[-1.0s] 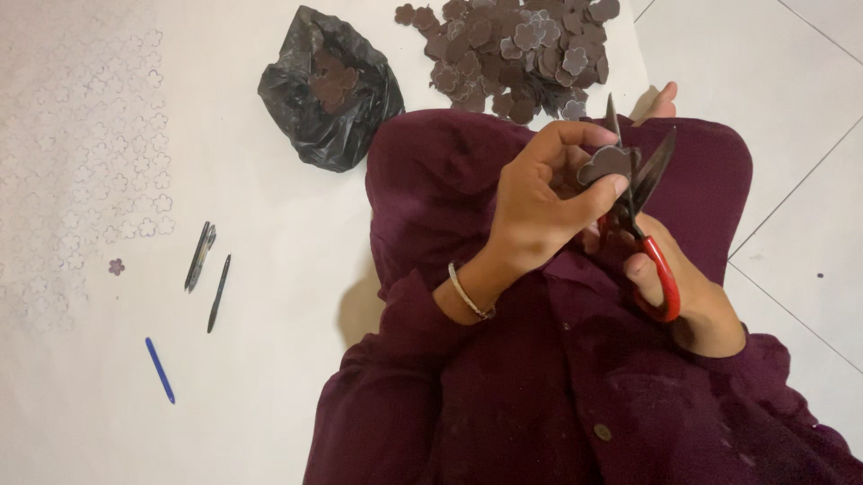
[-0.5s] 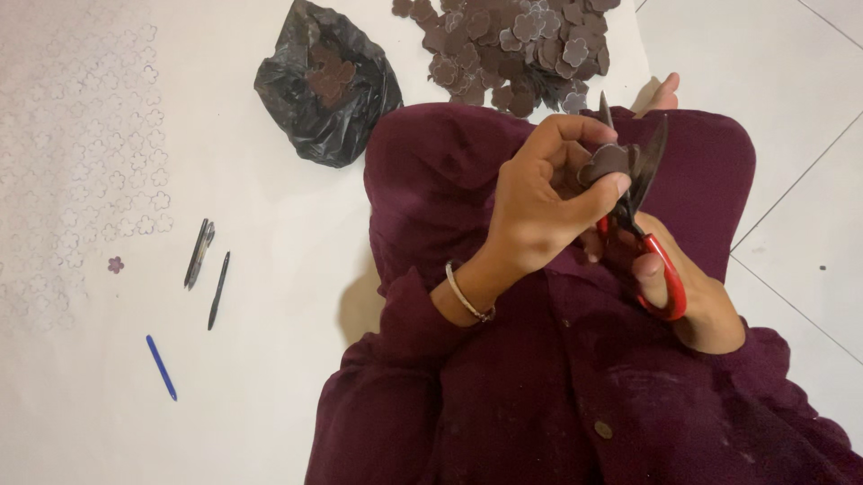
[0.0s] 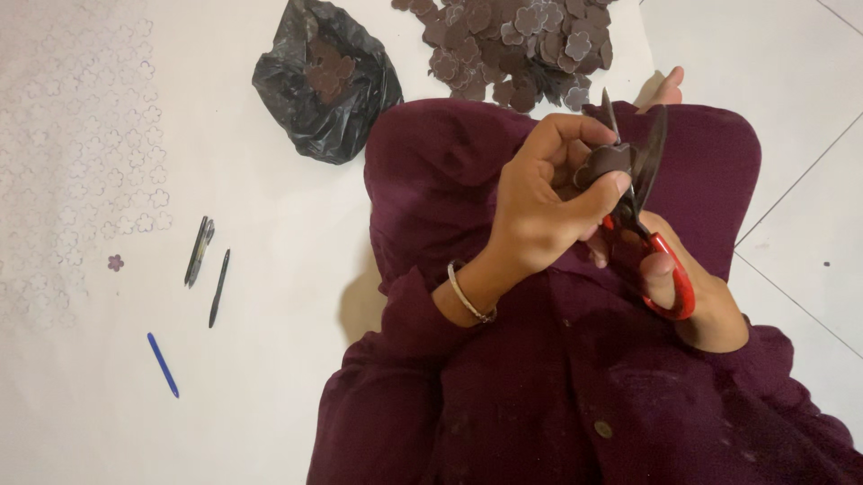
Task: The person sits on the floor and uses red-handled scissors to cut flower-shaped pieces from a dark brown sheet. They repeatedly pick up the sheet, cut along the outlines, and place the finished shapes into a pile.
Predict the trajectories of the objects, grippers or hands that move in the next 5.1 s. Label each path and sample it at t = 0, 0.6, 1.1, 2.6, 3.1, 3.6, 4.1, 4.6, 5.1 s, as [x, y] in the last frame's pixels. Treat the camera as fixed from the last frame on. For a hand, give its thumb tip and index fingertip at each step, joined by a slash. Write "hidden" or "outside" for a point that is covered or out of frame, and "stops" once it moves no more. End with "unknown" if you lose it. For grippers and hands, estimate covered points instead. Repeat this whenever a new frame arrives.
left hand: [619, 180]/[607, 143] [617, 175]/[600, 145] [620, 174]/[598, 147] [611, 180]/[598, 151] [609, 185]/[595, 150] [603, 187]/[589, 143] [604, 185]/[598, 145] [604, 180]/[602, 137] [596, 180]/[586, 144]
right hand: [676, 266]/[588, 240] [672, 253]/[585, 239] [680, 253]/[586, 240] [697, 250]/[620, 250] [700, 253]/[629, 249] [709, 257]/[636, 256] [710, 256]/[609, 247] [699, 256]/[623, 242] [708, 251]/[646, 260]

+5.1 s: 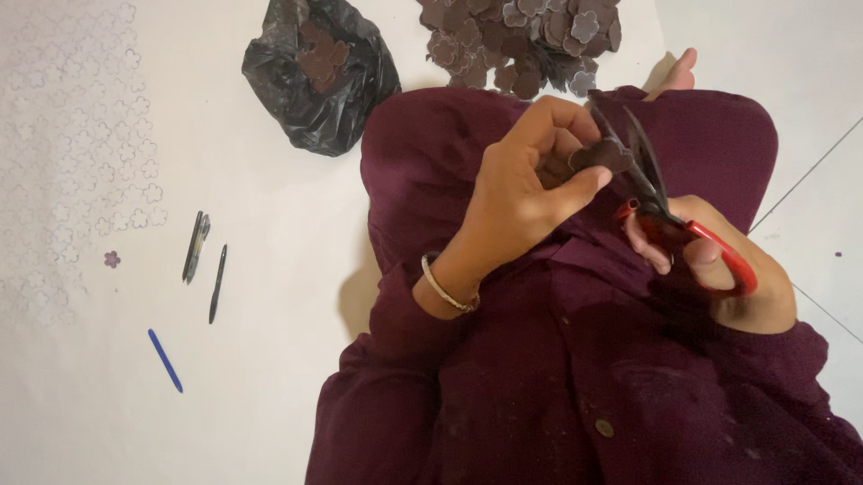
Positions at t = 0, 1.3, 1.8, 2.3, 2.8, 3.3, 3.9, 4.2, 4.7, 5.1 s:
red-handled scissors: [654, 202] [640, 176] [682, 58] outside outside outside outside outside outside outside
dark brown flower cutout: [600, 158] [568, 138] [326, 40] hidden hidden hidden hidden hidden hidden hidden
left hand: [603, 174]/[593, 135] [566, 150]/[550, 123] [333, 42]/[313, 30] [484, 43]/outside [515, 107]/[536, 20] [510, 40]/[512, 16] [496, 81]/[457, 23] [517, 64]/[509, 24] [557, 60]/[556, 16] [538, 20]/[531, 9]
right hand: [721, 248]/[653, 254] [699, 187]/[629, 224] [698, 52]/[632, 99] outside/[609, 6] outside/[617, 7] outside outside outside outside/[654, 2] outside

